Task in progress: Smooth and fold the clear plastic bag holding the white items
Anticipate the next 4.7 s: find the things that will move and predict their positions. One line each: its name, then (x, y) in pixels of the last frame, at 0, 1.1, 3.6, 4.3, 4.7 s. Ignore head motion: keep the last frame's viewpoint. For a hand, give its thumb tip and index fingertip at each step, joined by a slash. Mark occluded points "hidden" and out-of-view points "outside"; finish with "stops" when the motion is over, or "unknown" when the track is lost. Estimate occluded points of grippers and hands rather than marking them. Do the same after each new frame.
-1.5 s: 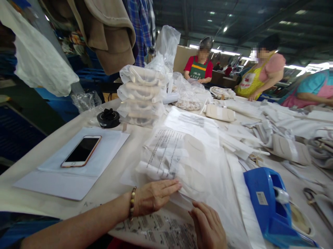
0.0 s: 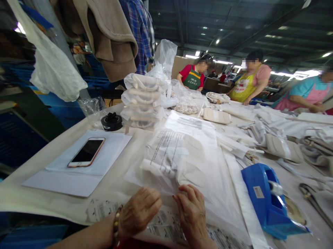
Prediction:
left hand: (155, 207)/(164, 208) (164, 191)/(166, 203) (182, 192)/(184, 197) (154, 189)/(164, 186) (156, 182)/(158, 188)
right hand: (178, 197)/(176, 199) (180, 189)/(178, 195) (189, 202)/(182, 200) (194, 200)/(184, 202) unknown

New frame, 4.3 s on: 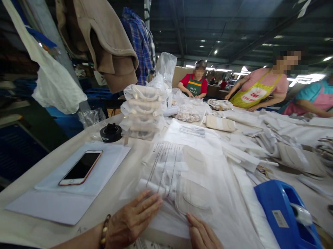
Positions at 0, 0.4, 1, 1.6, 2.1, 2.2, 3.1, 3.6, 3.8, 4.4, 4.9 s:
clear plastic bag holding a cream handbag: (174, 180) (174, 179) (174, 177) (178, 178) (178, 177) (178, 179) (180, 179) (181, 181) (180, 180) (179, 180) (180, 176)
left hand: (150, 218)/(163, 212) (152, 209)/(155, 215) (183, 204)/(179, 209) (184, 197)/(181, 201) (181, 198)/(179, 200) (180, 198)/(179, 201) (178, 195)/(177, 200) (179, 199)/(177, 202) (179, 200)/(177, 201) (179, 200)/(178, 199) (180, 195)/(179, 198)

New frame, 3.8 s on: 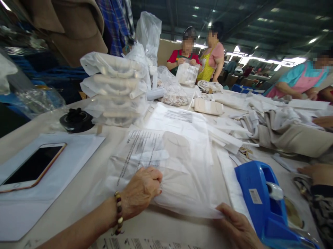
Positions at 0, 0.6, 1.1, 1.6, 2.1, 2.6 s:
left hand: (158, 191)/(155, 193) (159, 191)/(157, 191) (158, 186)/(158, 190) (159, 184)/(156, 188) (159, 186)/(157, 188) (160, 189)/(161, 185)
right hand: (215, 212)/(216, 222) (206, 200)/(215, 214) (282, 226)/(283, 225) (303, 228)/(299, 227) outside (184, 210)/(189, 222)

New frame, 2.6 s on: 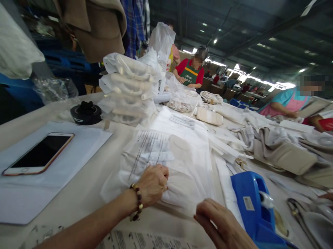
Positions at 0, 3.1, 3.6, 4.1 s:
clear plastic bag holding a cream handbag: (164, 168) hidden (167, 173) (150, 162)
right hand: (191, 208)/(194, 219) (308, 248)/(293, 241) unknown

